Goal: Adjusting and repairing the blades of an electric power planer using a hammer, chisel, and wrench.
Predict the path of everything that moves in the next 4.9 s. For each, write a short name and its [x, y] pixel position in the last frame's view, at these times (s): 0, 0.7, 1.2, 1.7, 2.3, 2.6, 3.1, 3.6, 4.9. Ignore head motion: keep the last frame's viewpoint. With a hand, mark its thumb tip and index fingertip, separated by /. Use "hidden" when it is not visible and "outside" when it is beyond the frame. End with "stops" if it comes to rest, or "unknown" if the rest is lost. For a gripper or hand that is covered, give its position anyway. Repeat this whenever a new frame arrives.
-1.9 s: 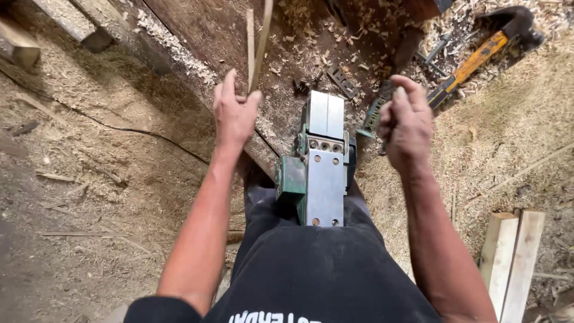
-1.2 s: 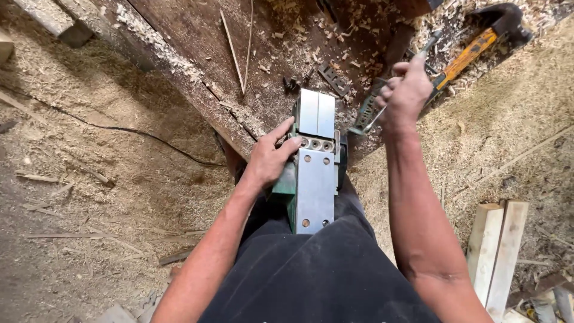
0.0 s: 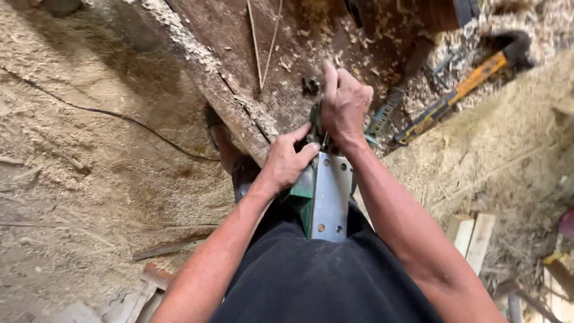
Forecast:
green electric planer with metal sole: [326, 179] [325, 179] [328, 176] [325, 182] [325, 181] [328, 179] [325, 183] [328, 164] [337, 171]
small silver combination wrench: [326, 137] [330, 122] [339, 140] [326, 151] [328, 145] [329, 141] [325, 146] [420, 148] [349, 163]
left hand: [319, 145]/[311, 122] [319, 147]/[313, 123] [321, 148]/[313, 123] [318, 150]/[322, 138] [320, 149]/[319, 129] [321, 150]/[320, 134] [320, 149]/[318, 129] stops
right hand: [333, 67]/[333, 74] [330, 71]/[326, 85] [356, 76]/[352, 97] [301, 81]/[318, 104] [316, 69]/[323, 95] [296, 78]/[312, 97] [313, 70]/[320, 95] [456, 122]/[446, 138] [362, 167]/[368, 167]

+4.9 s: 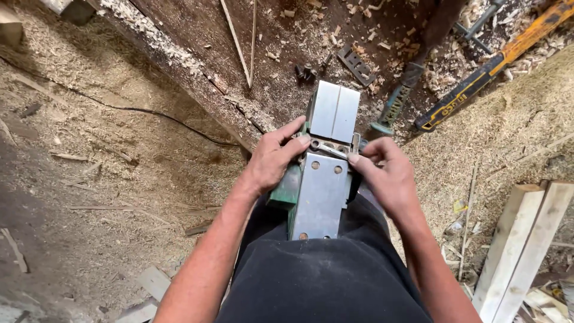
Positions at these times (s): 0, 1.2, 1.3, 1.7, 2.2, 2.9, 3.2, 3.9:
green electric planer with metal sole: [321, 165] [325, 161] [325, 161] [327, 152] [337, 144] [334, 152] [333, 151] [335, 158]
small silver combination wrench: [339, 153] [334, 160] [336, 157] [343, 148] [393, 99] [345, 111] [344, 108] [346, 114]
left hand: [307, 138]/[303, 115] [322, 138]/[313, 120] [323, 137]/[313, 119] [327, 135]/[315, 114] [320, 130]/[321, 104] [317, 129]/[322, 110] [318, 131]/[323, 112] [323, 140]/[328, 120]
right hand: [353, 158]/[361, 157] [343, 176]/[348, 167] [348, 172]/[350, 164] [356, 163]/[357, 156] [407, 113]/[404, 113] [340, 114]/[347, 102] [338, 114]/[343, 103] [343, 122]/[346, 108]

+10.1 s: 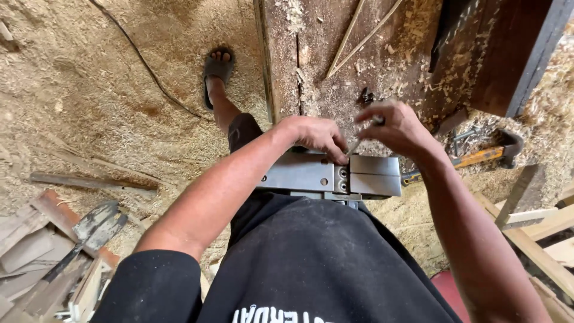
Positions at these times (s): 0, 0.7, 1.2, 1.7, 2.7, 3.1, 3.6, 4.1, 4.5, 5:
small silver combination wrench: [360, 140] [353, 128] [361, 118] [348, 132] [331, 125] [367, 139] [347, 127] [353, 130] [345, 131] [342, 130]
left hand: [343, 163]/[345, 154] [332, 154]/[345, 143] [328, 153]/[344, 148] [328, 151]/[345, 144] [330, 151]/[338, 152] [333, 150]/[346, 146] [332, 152]/[343, 146] [330, 153]/[345, 146] [330, 153]/[345, 145] [336, 155]/[335, 155]
right hand: [360, 137]/[358, 129] [353, 110]/[353, 96] [361, 100]/[360, 87] [350, 114]/[354, 109] [326, 108]/[325, 102] [370, 100]/[366, 92] [353, 105]/[356, 95] [353, 114]/[363, 116] [343, 111]/[353, 111] [337, 112]/[343, 110]

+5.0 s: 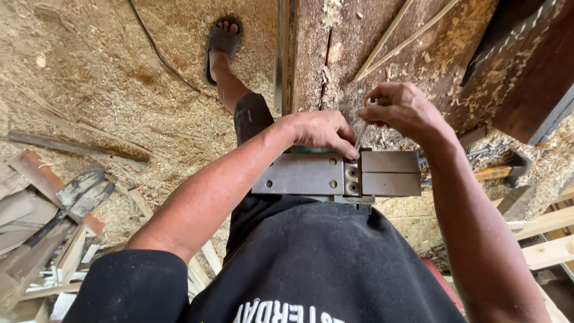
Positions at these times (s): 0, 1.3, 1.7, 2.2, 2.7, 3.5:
small silver combination wrench: [362, 131] [359, 126] [348, 125] [372, 130] [362, 128] [451, 129]
left hand: [353, 157]/[350, 155] [340, 151]/[355, 148] [340, 151]/[354, 147] [347, 143]/[346, 145] [346, 147]/[345, 144] [343, 137]/[352, 127]
right hand: [361, 112]/[366, 109] [353, 105]/[359, 105] [345, 101]/[347, 97] [379, 110]/[386, 112] [364, 102]/[371, 103] [479, 107]/[479, 107]

